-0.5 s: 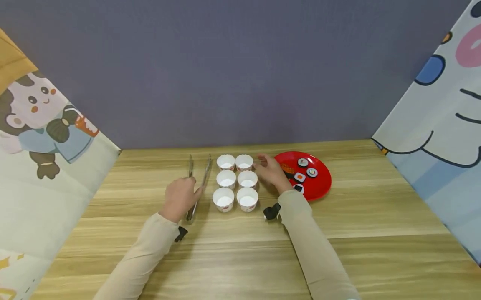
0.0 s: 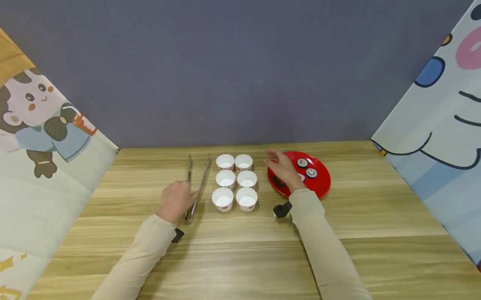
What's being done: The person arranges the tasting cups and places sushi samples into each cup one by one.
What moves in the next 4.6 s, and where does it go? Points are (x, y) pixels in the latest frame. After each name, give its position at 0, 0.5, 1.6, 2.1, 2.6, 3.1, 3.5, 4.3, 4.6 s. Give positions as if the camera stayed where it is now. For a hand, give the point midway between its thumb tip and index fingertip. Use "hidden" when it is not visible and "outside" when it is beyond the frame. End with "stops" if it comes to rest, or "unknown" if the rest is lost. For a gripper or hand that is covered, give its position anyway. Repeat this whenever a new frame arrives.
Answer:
metal tongs: (196, 187) (196, 187) (195, 184) (192, 179) (188, 174) (196, 158) (215, 156) (244, 165) (251, 171)
left hand: (194, 196) (196, 203) (192, 205) (182, 201) (171, 192) (181, 175) (198, 166) (229, 171) (235, 178)
right hand: (268, 155) (291, 150) (330, 164) (330, 170) (330, 173) stops

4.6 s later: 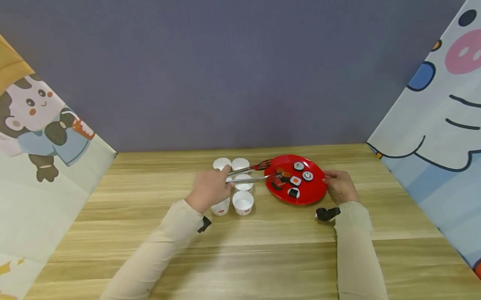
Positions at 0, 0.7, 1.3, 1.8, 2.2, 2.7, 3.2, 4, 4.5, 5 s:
metal tongs: (247, 175) (253, 180) (254, 184) (255, 183) (256, 183) (255, 182) (250, 178) (231, 170) (217, 168) (202, 168)
red-topped sushi piece: (277, 182) (277, 182) (277, 182) (277, 180) (276, 179) (277, 178) (274, 172) (256, 162) (241, 158) (226, 157)
left hand: (232, 182) (238, 184) (241, 186) (241, 189) (241, 190) (241, 187) (238, 183) (217, 178) (203, 179) (191, 178)

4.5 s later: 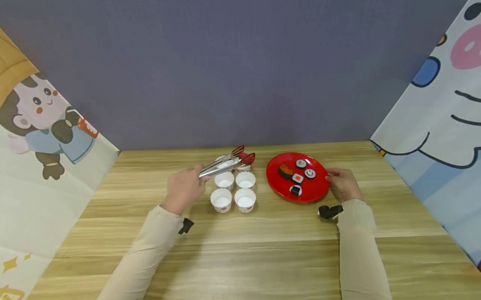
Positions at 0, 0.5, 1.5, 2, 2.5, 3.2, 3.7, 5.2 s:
metal tongs: (220, 166) (206, 166) (201, 168) (202, 168) (201, 166) (203, 163) (203, 164) (218, 166)
red-topped sushi piece: (243, 156) (229, 154) (222, 157) (222, 158) (223, 158) (224, 164) stops
left hand: (207, 176) (194, 176) (188, 178) (189, 177) (189, 175) (192, 168) (193, 168) (204, 176)

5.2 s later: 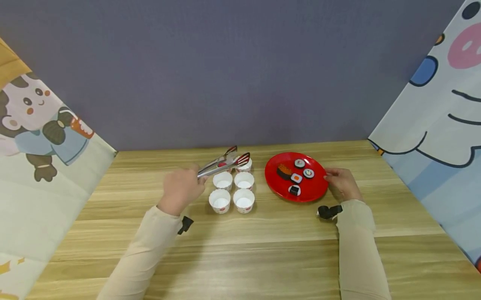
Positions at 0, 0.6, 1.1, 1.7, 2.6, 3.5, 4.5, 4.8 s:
metal tongs: (216, 167) (238, 173) (253, 177) (261, 177) (263, 176) (258, 172) (229, 163) (222, 162)
orange roe sushi piece: (284, 171) (284, 171) (284, 171) (284, 171) (283, 169) (280, 165) (248, 151) (242, 151)
left hand: (202, 178) (225, 181) (242, 182) (252, 182) (255, 182) (249, 181) (218, 170) (211, 171)

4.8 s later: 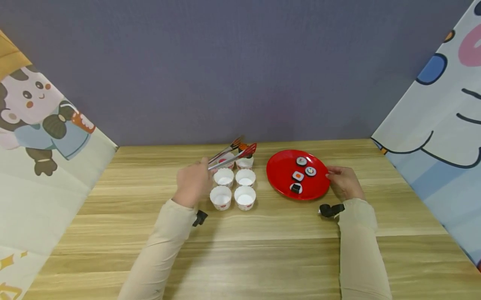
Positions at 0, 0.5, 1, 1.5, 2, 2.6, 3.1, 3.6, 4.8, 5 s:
metal tongs: (223, 159) (221, 161) (222, 163) (224, 164) (225, 165) (224, 165) (225, 165) (224, 166) (248, 170) (256, 172)
orange roe sushi piece: (243, 148) (241, 151) (243, 154) (245, 156) (245, 157) (245, 158) stops
left hand: (212, 168) (210, 169) (211, 173) (212, 176) (213, 177) (214, 177) (214, 176) (213, 176) (236, 179) (243, 183)

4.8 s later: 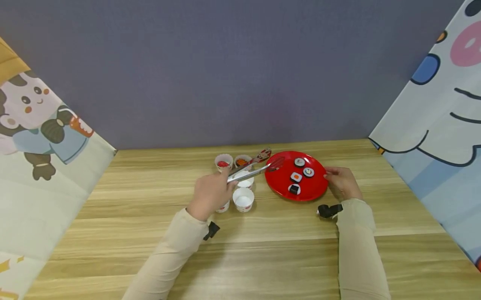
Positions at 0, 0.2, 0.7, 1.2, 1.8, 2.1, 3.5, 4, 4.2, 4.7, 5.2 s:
metal tongs: (246, 172) (254, 173) (267, 186) (269, 188) (271, 193) (271, 192) (251, 181) (236, 179) (229, 178) (219, 180) (207, 181)
triangular rice ball with seaweed: (294, 189) (294, 189) (294, 189) (294, 189) (294, 189) (293, 187) (275, 172) (260, 166) (254, 165) (244, 167) (232, 169)
left hand: (234, 181) (241, 184) (253, 194) (257, 195) (258, 199) (258, 200) (241, 191) (225, 190) (219, 190) (206, 192) (193, 193)

